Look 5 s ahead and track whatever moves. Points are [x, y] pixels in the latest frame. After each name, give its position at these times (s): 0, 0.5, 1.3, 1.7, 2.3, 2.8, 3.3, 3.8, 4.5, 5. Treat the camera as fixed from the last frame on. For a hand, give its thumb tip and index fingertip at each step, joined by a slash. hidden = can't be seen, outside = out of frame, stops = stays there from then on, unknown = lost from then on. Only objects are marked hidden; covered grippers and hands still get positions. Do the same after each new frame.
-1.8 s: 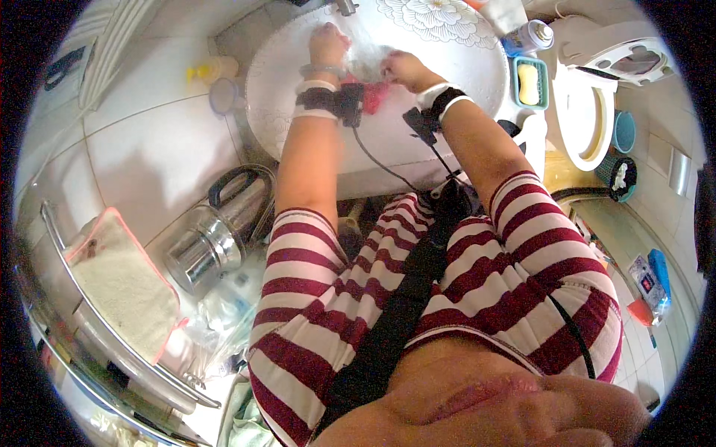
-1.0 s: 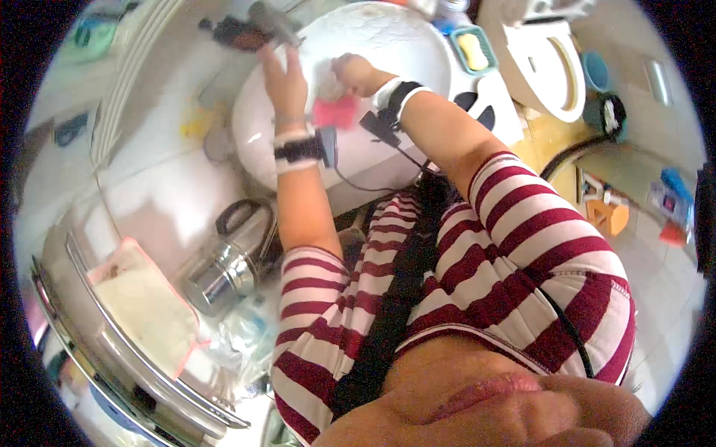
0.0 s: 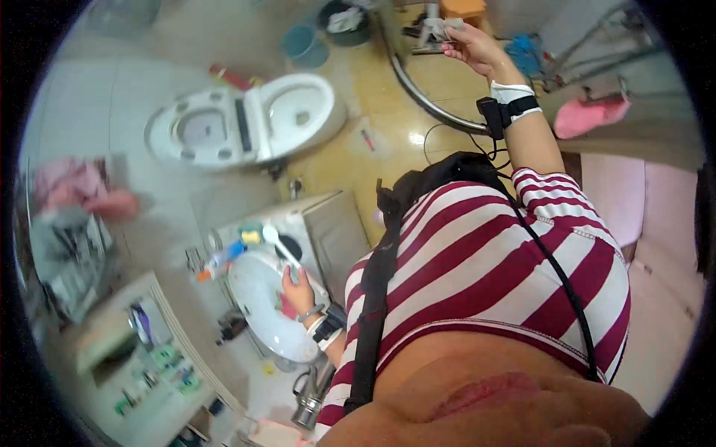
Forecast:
small grey-white cleaning rag: [447, 30] outside outside outside outside outside hidden hidden hidden hidden
left hand: [298, 267]/[285, 265] [282, 138]/[266, 127] [266, 67]/[246, 71] [253, 200]/[223, 164] [579, 364]/[527, 396] [664, 348]/[667, 351] unknown
right hand: [441, 31]/[432, 25] outside outside outside outside outside/[465, 9] unknown

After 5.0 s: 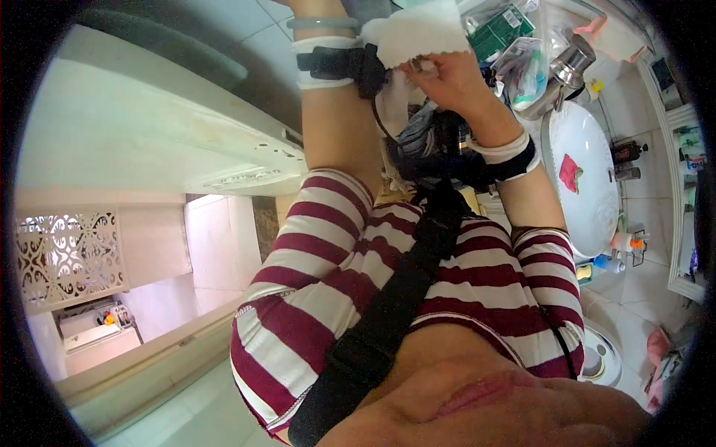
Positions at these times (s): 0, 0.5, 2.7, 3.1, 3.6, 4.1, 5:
small grey-white cleaning rag: [421, 67] [479, 31] hidden hidden hidden [573, 274] [392, 405]
white hand towel: [414, 39] [422, 39] outside outside outside outside hidden
left hand: outside outside outside outside outside [382, 69]/[365, 50] [550, 346]/[554, 343]
right hand: [393, 66]/[400, 53] [474, 0]/outside unknown

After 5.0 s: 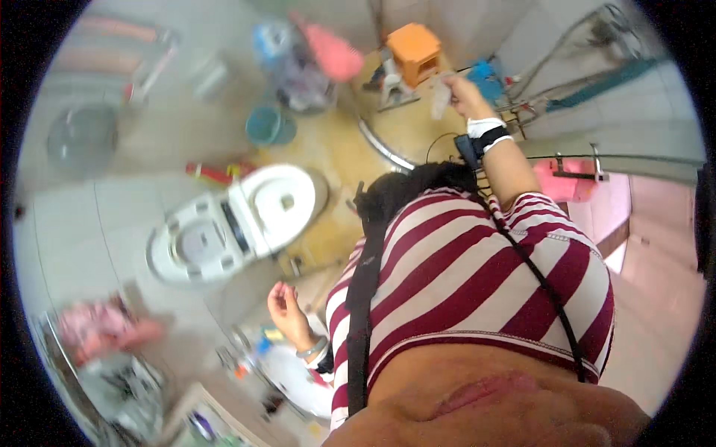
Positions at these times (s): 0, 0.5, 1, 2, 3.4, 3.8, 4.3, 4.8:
small grey-white cleaning rag: [441, 96] [523, 79] [554, 23] hidden hidden hidden hidden hidden
left hand: [285, 287]/[278, 282] [233, 190]/[230, 174] unknown
right hand: [440, 74]/[435, 73] [538, 71]/[531, 68] [581, 26]/[575, 23] unknown

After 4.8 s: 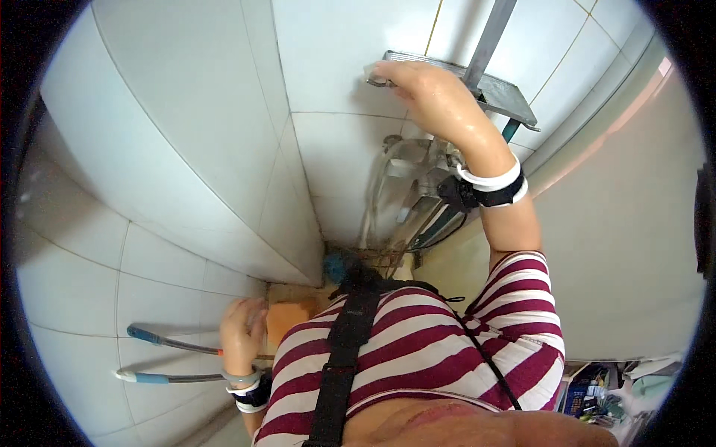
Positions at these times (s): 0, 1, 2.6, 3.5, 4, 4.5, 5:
small grey-white cleaning rag: [374, 73] [375, 66] [513, 97] [527, 106] [506, 98] [468, 116] [476, 123]
right hand: [399, 87]/[384, 67] [381, 67]/[392, 71] [516, 104]/[520, 112] [535, 121]/[536, 116] [507, 110]/[503, 99] [470, 124]/[474, 110] [473, 130]/[474, 118]

